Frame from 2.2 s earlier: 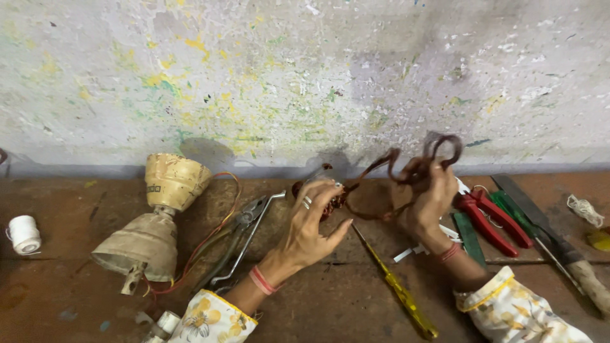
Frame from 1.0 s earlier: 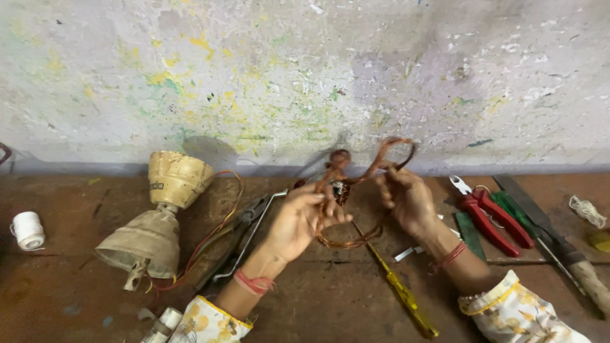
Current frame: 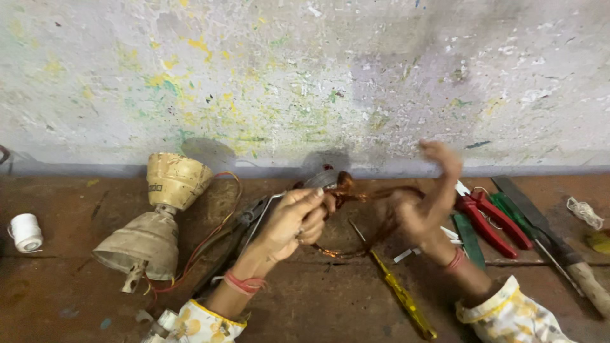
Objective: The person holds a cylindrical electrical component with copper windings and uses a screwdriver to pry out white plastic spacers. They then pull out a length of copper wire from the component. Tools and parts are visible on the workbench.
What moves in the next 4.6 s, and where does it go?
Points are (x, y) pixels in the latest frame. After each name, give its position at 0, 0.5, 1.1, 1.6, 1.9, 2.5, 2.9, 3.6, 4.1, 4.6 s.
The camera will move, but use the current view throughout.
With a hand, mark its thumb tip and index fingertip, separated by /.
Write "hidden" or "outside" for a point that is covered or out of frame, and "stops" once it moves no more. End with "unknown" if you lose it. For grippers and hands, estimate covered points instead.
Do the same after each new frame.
loose copper wire coil: (360, 198) (346, 212) (348, 178) (360, 161) (368, 177) hidden hidden hidden hidden hidden
left hand: (317, 190)/(329, 211) (337, 210)/(336, 233) (294, 182)/(296, 204) (286, 183)/(290, 201) (308, 209)/(310, 227) (248, 268)/(262, 265) (256, 301)/(264, 285) (312, 293)/(310, 251) (339, 182)/(326, 163) (331, 188)/(322, 177)
right hand: (400, 188)/(423, 151) (357, 200)/(361, 203) (395, 165)/(409, 174) (454, 140)/(448, 156) (440, 139)/(441, 155) (390, 175)/(378, 175) (373, 192)/(366, 188) (356, 206)/(352, 199) (358, 203)/(358, 189) (349, 223)/(343, 206)

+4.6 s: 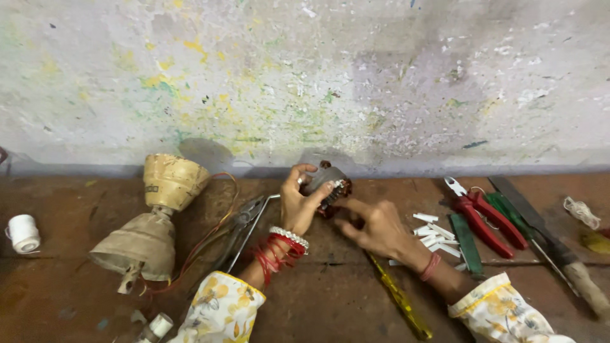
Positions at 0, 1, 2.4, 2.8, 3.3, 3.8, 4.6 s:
motor stator with copper windings: (328, 188) (316, 195) (332, 186) stops
left hand: (327, 187)/(318, 176) (306, 222)/(309, 194) (317, 214)/(318, 196) (328, 215)/(317, 191) (330, 214)/(318, 184) stops
right hand: (344, 221)/(338, 205) (344, 223)/(350, 221) (344, 216)/(344, 201) (342, 217)/(345, 206) (366, 197)/(357, 193) (348, 223)/(345, 214) (361, 210)/(363, 215)

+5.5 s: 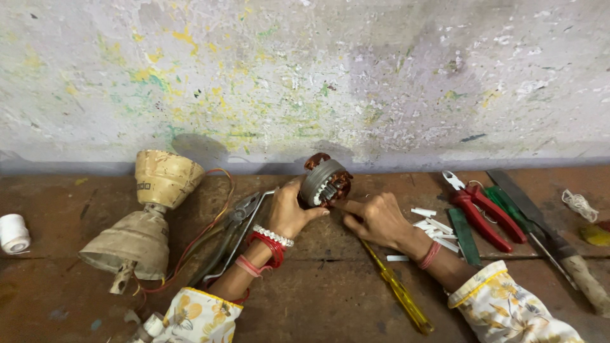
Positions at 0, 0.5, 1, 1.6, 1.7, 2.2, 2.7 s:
right hand: (348, 216)/(336, 201) (355, 204)/(344, 197) (345, 205)/(340, 193) (339, 211)/(338, 198) (342, 208)/(339, 200) (344, 202)/(354, 203) (340, 212)/(342, 202)

